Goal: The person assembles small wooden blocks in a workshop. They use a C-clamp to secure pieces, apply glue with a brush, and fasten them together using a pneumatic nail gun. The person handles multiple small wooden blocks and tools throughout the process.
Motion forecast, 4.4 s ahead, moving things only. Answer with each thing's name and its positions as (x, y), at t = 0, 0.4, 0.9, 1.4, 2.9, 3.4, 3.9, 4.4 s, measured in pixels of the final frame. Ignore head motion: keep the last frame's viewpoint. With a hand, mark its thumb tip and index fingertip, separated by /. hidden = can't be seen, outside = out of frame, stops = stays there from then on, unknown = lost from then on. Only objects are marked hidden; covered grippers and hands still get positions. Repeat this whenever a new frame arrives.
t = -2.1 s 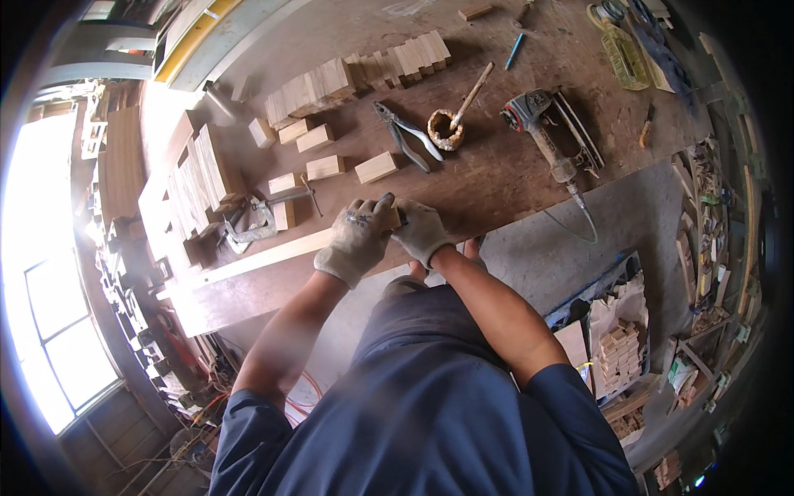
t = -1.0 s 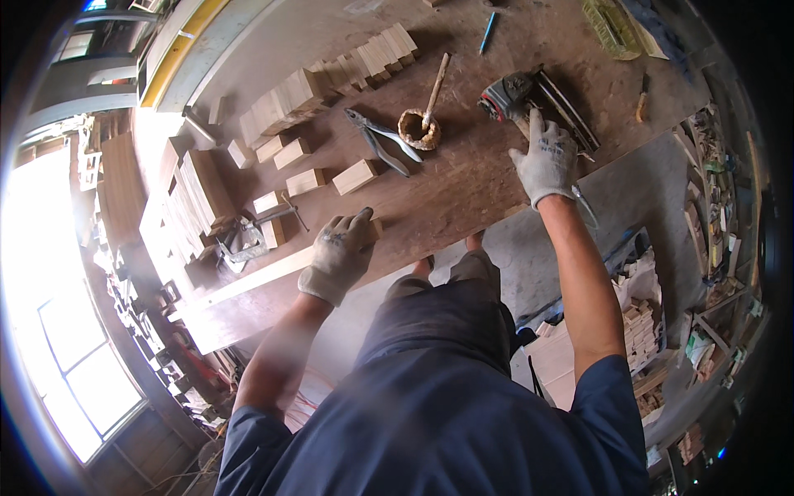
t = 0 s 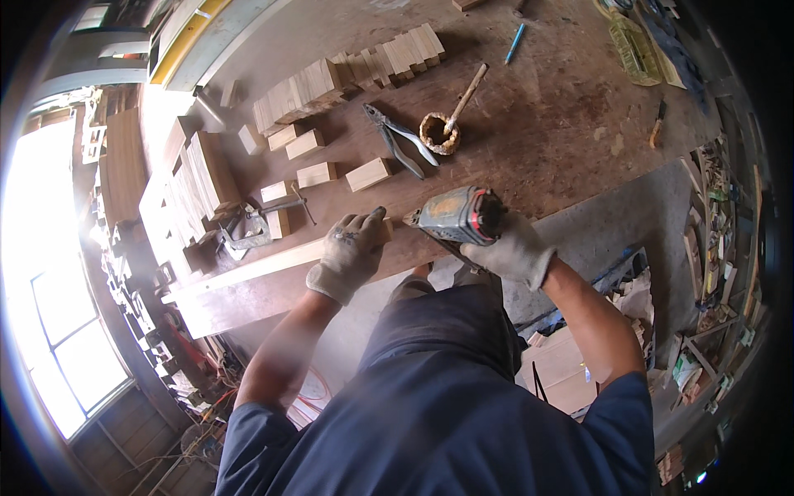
pneumatic nail gun: (464, 223) (449, 221) (448, 221) (447, 222) (449, 225) (467, 231) (479, 226) (425, 223)
right hand: (469, 244)/(467, 234) (459, 242)/(458, 236) (454, 243)/(453, 231) (454, 242)/(454, 234) (452, 248)/(451, 236) (465, 250)/(463, 224) (480, 250)/(477, 220) (438, 258)/(443, 236)

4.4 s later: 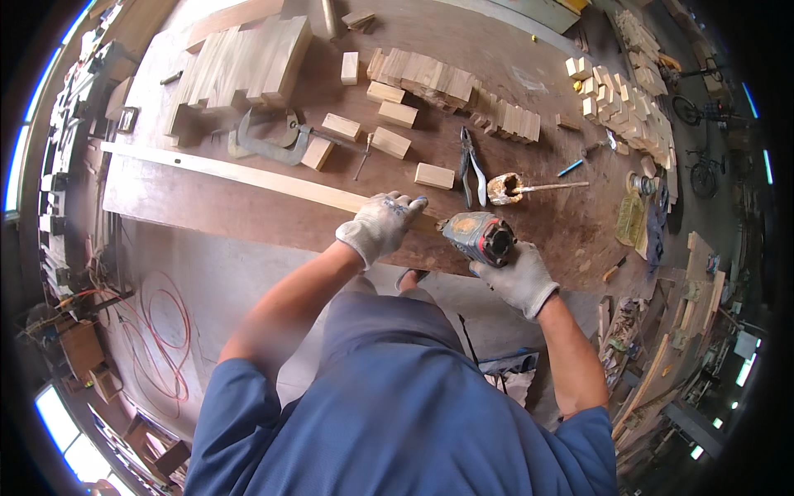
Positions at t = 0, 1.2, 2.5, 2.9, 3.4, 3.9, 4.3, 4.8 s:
pneumatic nail gun: (481, 241) (466, 172) (399, 179) (400, 180) (396, 184) (391, 187) (454, 176) (560, 234)
long wooden strip with end block: (267, 180) (273, 175) (277, 173) (275, 173) (277, 173) (281, 173) (250, 173) (254, 175)
left hand: (407, 229)/(422, 201) (461, 243)/(462, 219) (470, 226)/(468, 213) (469, 219)/(468, 209) (470, 220)/(470, 210) (471, 217)/(472, 206) (451, 230)/(452, 222) (407, 227)/(417, 206)
right hand: (477, 270)/(480, 257) (471, 198)/(474, 181) (419, 192)/(432, 179) (419, 193)/(439, 180) (418, 197)/(434, 184) (413, 198)/(425, 184) (470, 223)/(465, 198) (558, 255)/(571, 247)

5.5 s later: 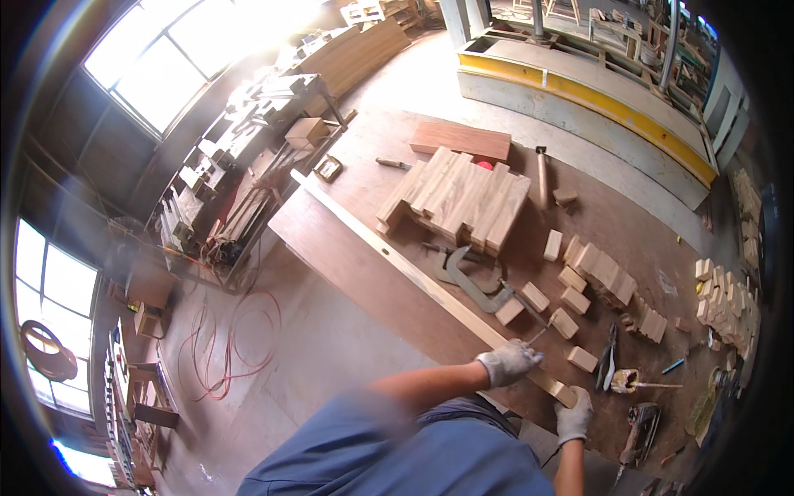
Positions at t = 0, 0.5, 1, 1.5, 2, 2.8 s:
long wooden strip with end block: (424, 283) (445, 330) (458, 343) (469, 347) (469, 346) (449, 330)
left hand: (527, 361)/(533, 357) (468, 358)/(470, 340) (478, 367)/(495, 346) (531, 418)/(554, 397) (526, 415)/(545, 397) (572, 391)/(560, 388)
right hand: (560, 404)/(573, 388) (560, 418)/(572, 403) (553, 419)/(565, 410) (549, 419)/(569, 410) (530, 424)/(554, 406) (523, 421)/(546, 408)

